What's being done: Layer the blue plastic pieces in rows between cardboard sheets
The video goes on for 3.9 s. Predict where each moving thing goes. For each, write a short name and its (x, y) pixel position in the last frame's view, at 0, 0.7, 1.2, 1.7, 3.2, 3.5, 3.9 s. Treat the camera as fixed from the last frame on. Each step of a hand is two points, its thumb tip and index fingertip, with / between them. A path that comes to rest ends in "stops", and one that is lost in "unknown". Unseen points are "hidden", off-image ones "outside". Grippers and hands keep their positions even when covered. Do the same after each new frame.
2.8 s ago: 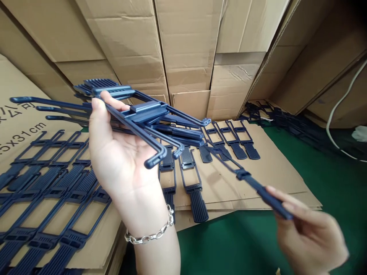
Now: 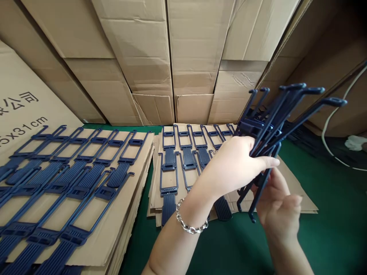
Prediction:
bunch of blue plastic pieces: (267, 134) (279, 164) (191, 95) (167, 88) (222, 116) (239, 141) (263, 169)
blue plastic frame with ribbed paddle: (261, 183) (290, 191) (285, 185) (260, 182) (233, 187) stops
left hand: (282, 159)/(263, 162) (284, 183)/(253, 182) (207, 118)/(205, 131) (193, 103)/(193, 116) (227, 131)/(221, 143) (238, 157)/(228, 169) (259, 191)/(246, 198)
right hand: (293, 189)/(269, 160) (330, 175)/(320, 183) (310, 200)/(309, 206) (278, 212)/(280, 207) (256, 222)/(253, 215) (261, 220)/(262, 203) (293, 193)/(295, 181)

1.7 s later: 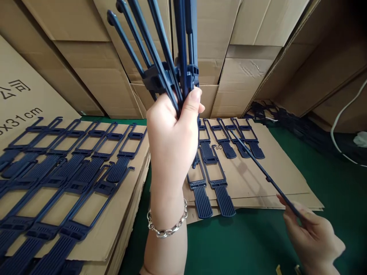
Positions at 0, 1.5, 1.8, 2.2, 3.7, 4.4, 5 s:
bunch of blue plastic pieces: (171, 69) (230, 107) (250, 135) (277, 167) (215, 90) (223, 95) (221, 110)
blue plastic frame with ribbed paddle: (270, 180) (240, 185) stops
blue plastic frame with ribbed paddle: hidden hidden hidden (303, 187) (264, 187) (270, 189) (263, 184)
left hand: (201, 88)/(200, 105) (236, 124)/(228, 137) (247, 153)/(236, 165) (271, 190)/(257, 198) (225, 112)/(218, 131) (229, 117)/(220, 136) (225, 128)/(217, 141)
right hand: (283, 209)/(285, 204) (260, 218)/(256, 212) (264, 217)/(267, 200) (303, 191)/(304, 179) (272, 211)/(280, 194) (282, 216)/(287, 199) (266, 215)/(274, 193)

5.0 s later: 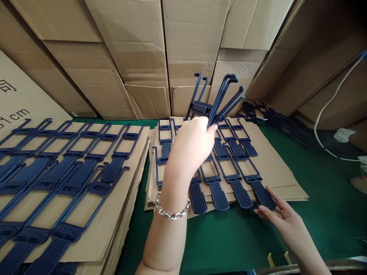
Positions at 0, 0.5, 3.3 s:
bunch of blue plastic pieces: (211, 108) (254, 148) (206, 98)
left hand: (216, 125)/(208, 138) (250, 160)/(233, 170) (216, 118)/(217, 126)
right hand: (257, 207)/(265, 187) (305, 197)/(309, 181) (276, 204)/(298, 195)

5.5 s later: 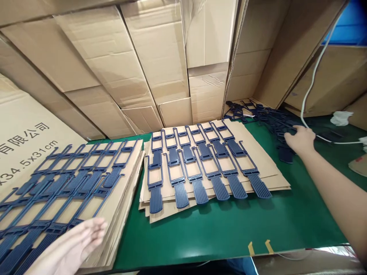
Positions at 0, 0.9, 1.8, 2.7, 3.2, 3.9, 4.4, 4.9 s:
bunch of blue plastic pieces: (284, 141) (281, 132) stops
left hand: (92, 221)/(102, 223) (169, 206)/(161, 181) (170, 208)/(166, 182) (168, 206)/(164, 181) (167, 208)/(164, 184) (168, 206)/(165, 181) (165, 208)/(165, 182) (164, 209)/(164, 182)
right hand: (284, 133)/(295, 128) (262, 143)/(262, 138) (265, 141)/(263, 139) (266, 144)/(263, 142) (265, 145)/(262, 143) (272, 147)/(270, 145) (270, 148)/(268, 146) (271, 149)/(267, 147)

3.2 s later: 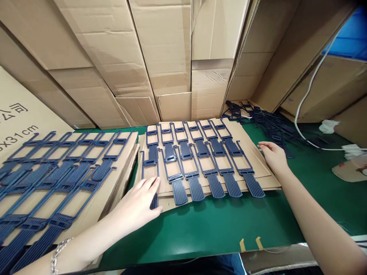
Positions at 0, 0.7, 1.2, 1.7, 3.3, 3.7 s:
blue plastic frame with ribbed paddle: (192, 174) (192, 174) (192, 174) (192, 174) (208, 182) (215, 187)
blue plastic frame with ribbed paddle: (210, 172) (210, 172) (210, 172) (210, 172) (227, 181) (236, 188)
blue plastic frame with ribbed paddle: (227, 170) (227, 170) (227, 170) (227, 170) (246, 180) (256, 188)
blue plastic frame with ribbed paddle: (246, 170) (246, 170) (246, 170) (246, 170) (269, 181) (282, 191)
cardboard sheet with rows of blue pieces: (206, 155) (206, 155) (206, 155) (206, 155) (215, 157) (225, 159)
left hand: (160, 204)/(158, 179) (161, 202)/(160, 176) (159, 204)/(159, 178) (157, 205)/(158, 178) (152, 165)/(153, 162) (159, 163)/(159, 161)
right hand: (261, 147)/(258, 145) (267, 149)/(264, 147) (265, 150)/(262, 147) (265, 151)/(261, 148) (261, 153)/(262, 154) (276, 160)/(273, 158)

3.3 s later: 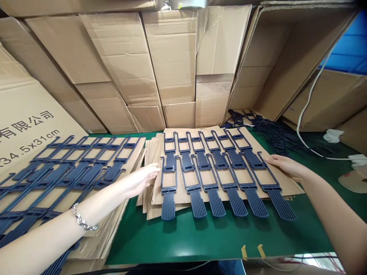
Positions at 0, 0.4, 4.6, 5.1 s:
blue plastic frame with ribbed paddle: (211, 186) (218, 191) (13, 193) (13, 193)
blue plastic frame with ribbed paddle: (229, 186) (238, 192) (22, 201) (22, 201)
blue plastic frame with ribbed paddle: (248, 186) (258, 193) (41, 205) (41, 205)
blue plastic frame with ribbed paddle: (271, 187) (283, 197) (69, 211) (69, 211)
cardboard sheet with rows of blue pieces: (218, 162) (227, 164) (66, 172) (66, 172)
right hand: (264, 160)/(265, 161) (278, 167)/(276, 166) unknown

